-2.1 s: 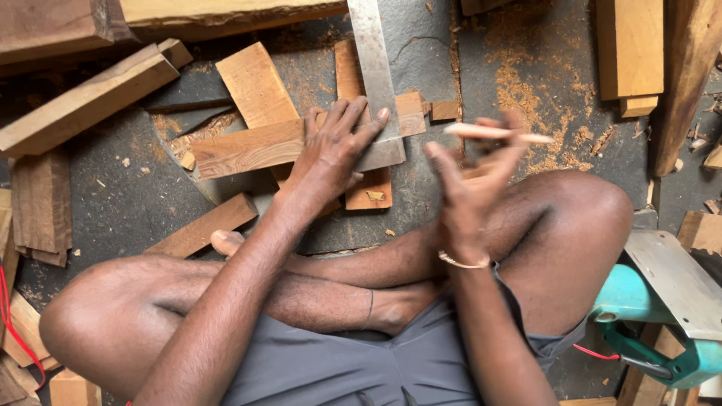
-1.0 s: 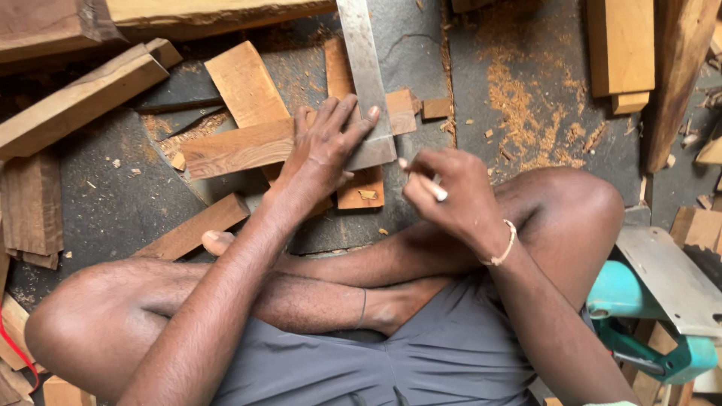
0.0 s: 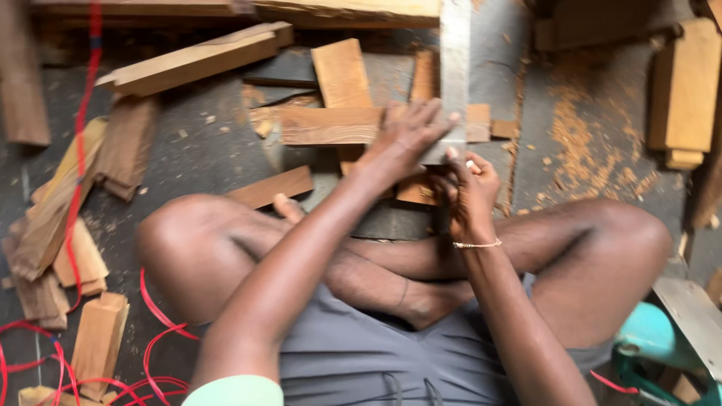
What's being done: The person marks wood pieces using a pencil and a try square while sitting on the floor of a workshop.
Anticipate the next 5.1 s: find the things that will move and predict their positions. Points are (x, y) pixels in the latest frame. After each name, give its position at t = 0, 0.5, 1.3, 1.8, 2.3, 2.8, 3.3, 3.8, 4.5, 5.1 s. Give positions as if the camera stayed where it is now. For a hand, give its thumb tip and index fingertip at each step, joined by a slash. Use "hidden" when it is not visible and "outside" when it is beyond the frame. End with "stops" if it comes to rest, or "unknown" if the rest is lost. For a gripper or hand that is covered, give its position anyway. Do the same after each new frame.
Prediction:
wooden pencil: (470, 168) (474, 175) (399, 174) (359, 139) (350, 128) (337, 129) (332, 126) (330, 128) (333, 126) (336, 118)
metal try square: (453, 79) (459, 71) (302, 84) (311, 92) (293, 94) (296, 99) (291, 99) (291, 101) (295, 98) (292, 92)
left hand: (424, 151)/(457, 116) (399, 180)/(423, 90) (345, 183)/(338, 162) (333, 151)/(336, 144) (306, 146)/(307, 142) (301, 150)/(308, 142) (298, 149)/(306, 142) (305, 148)/(309, 143) (310, 146)/(314, 142) (307, 144)/(293, 146)
right hand: (449, 154)/(456, 154) (454, 163)/(469, 156) (381, 202)/(347, 176) (364, 172)/(326, 148) (352, 163)/(317, 145) (346, 164)/(312, 141) (345, 163)/(305, 141) (345, 166)/(305, 143) (350, 164)/(308, 143) (344, 159)/(313, 139)

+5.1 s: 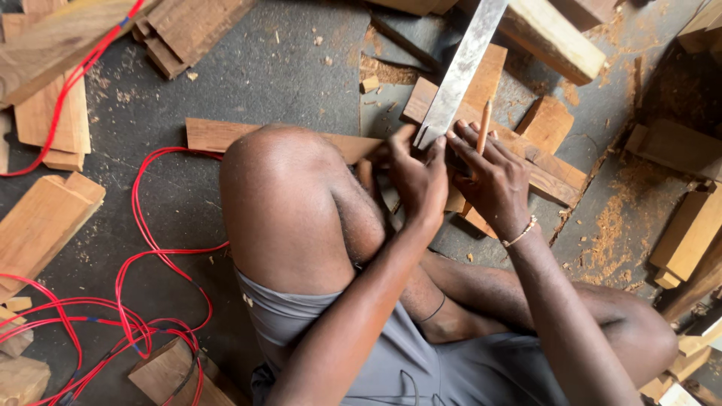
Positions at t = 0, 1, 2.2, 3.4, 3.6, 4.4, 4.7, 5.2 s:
wooden pencil: (483, 131) (498, 140) (499, 143) (492, 146) (492, 146) (490, 148) (487, 150) (484, 152)
metal try square: (458, 77) (458, 61) (454, 69) (447, 77) stops
left hand: (439, 137)/(411, 126) (447, 131)/(485, 102) (459, 133)/(484, 107) (462, 139)/(484, 107) (461, 138)/(484, 110) (461, 145)/(484, 109) stops
right hand: (451, 169)/(448, 135) (463, 171)/(476, 150) (459, 169)/(470, 152) (462, 165)/(467, 150) (464, 166)/(466, 149) (465, 164)/(466, 154) stops

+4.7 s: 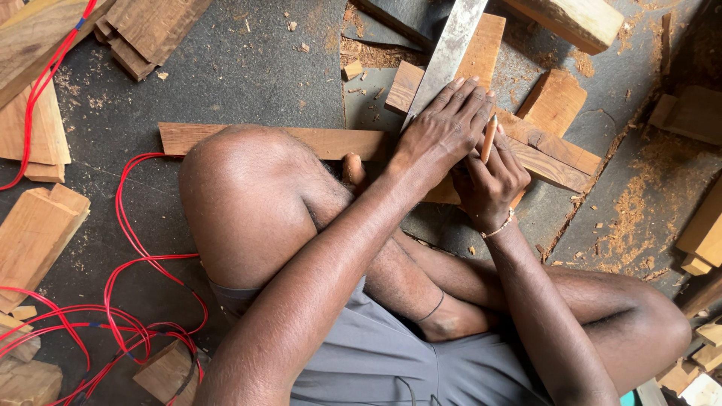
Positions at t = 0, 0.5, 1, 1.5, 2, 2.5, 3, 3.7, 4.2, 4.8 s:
wooden pencil: (489, 141) (486, 143) (488, 141) (647, 171) (442, 63) (434, 55) (431, 61) (432, 63) (473, 103) (515, 147)
metal try square: (442, 64) (440, 64) (439, 67) (452, 56) (461, 28) (448, 42) (458, 43) (460, 43) (465, 46) (473, 48)
left hand: (467, 134)/(487, 93) (462, 135)/(486, 94) (464, 128)/(484, 95) (450, 122)/(487, 97) (442, 134)/(493, 100) (451, 125)/(491, 93) (451, 129)/(490, 99) (451, 128)/(490, 100) (455, 129)/(492, 101) (468, 134)/(527, 112)
right hand: (465, 160)/(468, 149) (460, 158)/(466, 150) (460, 158)/(465, 151) (554, 152)/(589, 132) (434, 78)/(438, 73) (429, 73)/(438, 65) (425, 81)/(434, 77) (425, 85)/(427, 72) outside (478, 165)/(489, 162)

